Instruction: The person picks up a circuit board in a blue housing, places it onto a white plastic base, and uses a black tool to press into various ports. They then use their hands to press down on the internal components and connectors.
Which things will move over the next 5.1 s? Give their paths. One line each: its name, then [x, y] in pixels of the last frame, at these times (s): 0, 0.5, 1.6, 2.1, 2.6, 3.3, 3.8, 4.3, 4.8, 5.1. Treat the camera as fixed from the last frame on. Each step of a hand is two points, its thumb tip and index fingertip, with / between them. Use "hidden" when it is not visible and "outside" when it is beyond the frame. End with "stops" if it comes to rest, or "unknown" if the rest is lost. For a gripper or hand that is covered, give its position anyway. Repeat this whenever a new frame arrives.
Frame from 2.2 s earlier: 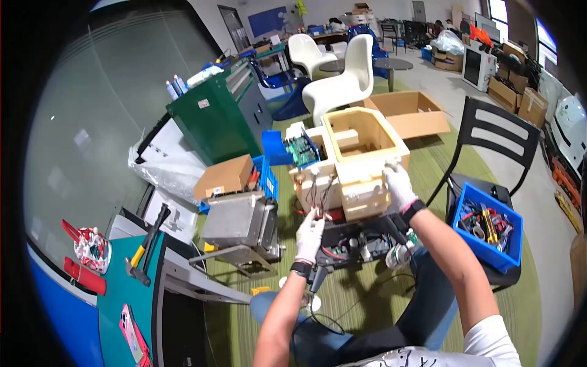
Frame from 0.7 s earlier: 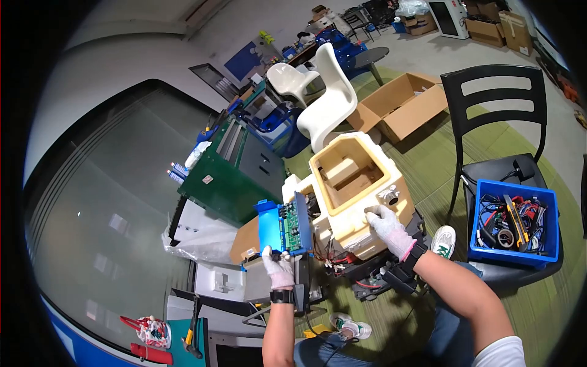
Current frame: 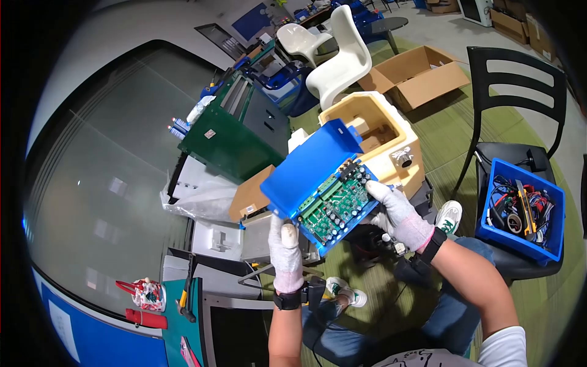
green circuit board in blue housing: [321, 188] [323, 186] [324, 213] [345, 180] [365, 175] [368, 165] [380, 126] [380, 129] [385, 127] [376, 153]
cream plastic machine base: [371, 161] [371, 161] [371, 161] [371, 161] [371, 161] [371, 161] [359, 164] [362, 166] [360, 183] [365, 194]
left hand: [286, 223]/[283, 202] [304, 228]/[314, 222] [308, 242]/[314, 232] [308, 207]/[318, 201] [329, 201]/[335, 191] [323, 183]/[312, 173] [332, 179]/[318, 159] [320, 167]/[319, 163] [326, 197]/[321, 189] [334, 219]/[329, 209]
right hand: [369, 184]/[360, 181] [379, 173]/[360, 179] [362, 205]/[352, 199] [375, 171]/[375, 168] [394, 167]/[391, 161] [390, 154]/[388, 152] [398, 118]/[395, 120] [396, 120]/[392, 124] [406, 117]/[401, 121] [401, 140]/[397, 146]

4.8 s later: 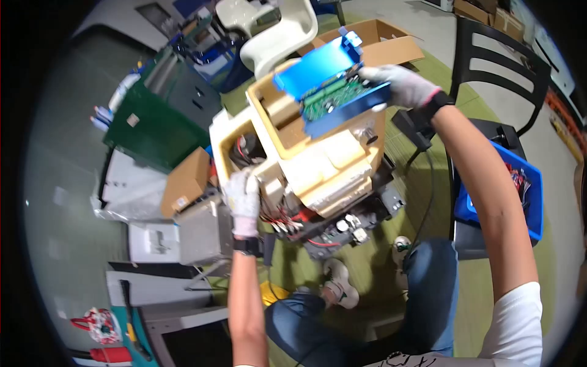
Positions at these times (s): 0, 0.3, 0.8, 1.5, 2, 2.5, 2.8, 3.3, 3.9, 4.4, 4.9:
green circuit board in blue housing: [330, 88] [319, 120] [290, 161] [291, 163] [297, 162] [312, 171] [304, 173] [301, 175] [300, 168] [299, 172] [312, 164]
cream plastic machine base: [298, 161] [305, 172] [311, 182] [320, 170] [330, 177] [342, 182] [338, 181] [331, 184] [332, 178] stops
left hand: [255, 181]/[249, 172] [268, 210]/[260, 198] [270, 223]/[260, 210] [281, 214]/[262, 200] [283, 209]/[262, 195] [287, 212]/[270, 198] [283, 213]/[267, 199] [281, 218]/[264, 204] [281, 219]/[269, 203] [282, 228]/[271, 213] [290, 232]/[286, 220]
right hand: [361, 73]/[353, 80] [353, 102]/[347, 111] [318, 147]/[330, 149] [327, 155]/[356, 160] [347, 166]/[350, 155] [355, 181]/[379, 177] [341, 182]/[376, 184] [346, 185]/[375, 185] [357, 177]/[377, 185] [367, 179]/[385, 193] [365, 156]/[367, 168]

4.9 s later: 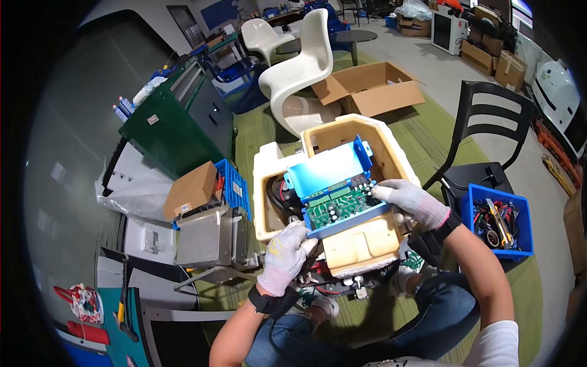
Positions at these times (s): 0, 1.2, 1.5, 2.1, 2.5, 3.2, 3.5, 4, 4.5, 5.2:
black tweezers: hidden hidden hidden hidden hidden hidden [528, 192] [391, 140] [401, 164] [398, 165]
left hand: [312, 242]/[310, 232] [313, 230]/[302, 214] [305, 219]/[298, 207] [316, 215]/[315, 206] [307, 215]/[305, 207] [310, 217]/[303, 209] [314, 220]/[305, 208] [313, 220]/[307, 209] [313, 219]/[308, 207] [314, 208]/[312, 198]
right hand: [376, 189]/[375, 198] [382, 206]/[381, 196] [385, 204]/[381, 198] [533, 210]/[531, 211] [523, 238]/[519, 237] [513, 223]/[516, 222] [528, 200]/[529, 200] [414, 154]/[400, 142] [411, 175]/[406, 177] [400, 181]/[404, 166]

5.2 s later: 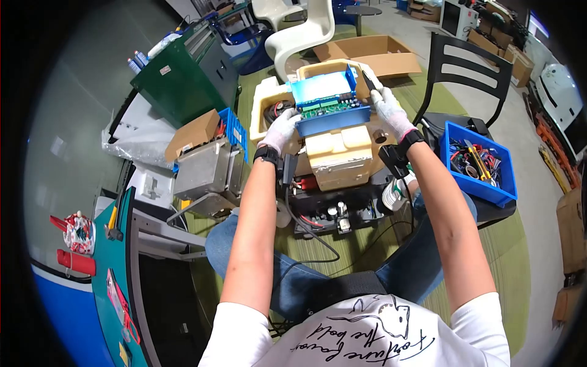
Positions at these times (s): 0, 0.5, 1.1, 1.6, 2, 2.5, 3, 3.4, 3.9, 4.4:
black tweezers: [370, 83] [374, 82] [373, 80] [370, 81] [369, 81] [365, 70] [353, 103] [348, 113] stops
left hand: [300, 116]/[300, 112] [301, 117]/[300, 113] [301, 118]/[297, 112] [301, 119]/[298, 113] [301, 122]/[298, 116] [302, 121]/[299, 116] [302, 122]/[303, 115] [301, 126]/[302, 116] [304, 125]/[302, 116] [300, 129]/[301, 120]
right hand: [371, 93]/[377, 86] [376, 94]/[376, 95] [375, 90]/[370, 94] [373, 90]/[369, 92] [373, 90]/[370, 94] [370, 80]/[368, 83] [360, 108]/[359, 102] [355, 113]/[356, 114] [361, 113]/[361, 118] [358, 112]/[359, 117]

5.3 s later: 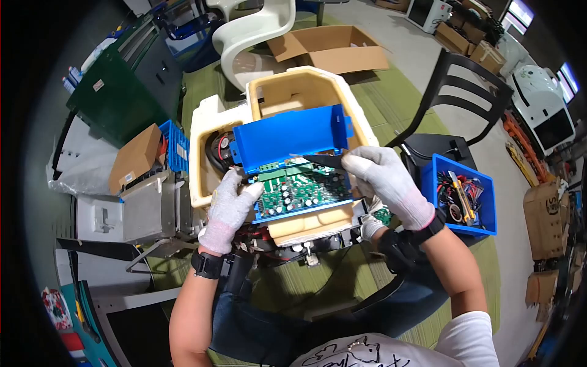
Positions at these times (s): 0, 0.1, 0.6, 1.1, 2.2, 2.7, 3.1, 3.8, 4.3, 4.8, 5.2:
black tweezers: [325, 161] [321, 153] [315, 129] [317, 119] [304, 135] [311, 124] [301, 134] [302, 147] [321, 157] stops
left hand: [257, 187]/[253, 170] [257, 186]/[253, 168] [236, 176]/[231, 156] [370, 246]/[355, 210] [365, 235]/[356, 216] [252, 166]/[232, 154] [269, 179]/[252, 159] [263, 173]/[253, 160] stops
right hand: [344, 159]/[342, 171] [344, 152]/[340, 166] [333, 136]/[326, 141] [337, 126]/[328, 133] [320, 142]/[318, 133] [297, 142]/[300, 135] [285, 145]/[311, 138] [299, 126]/[308, 128] [340, 130]/[333, 141] stops

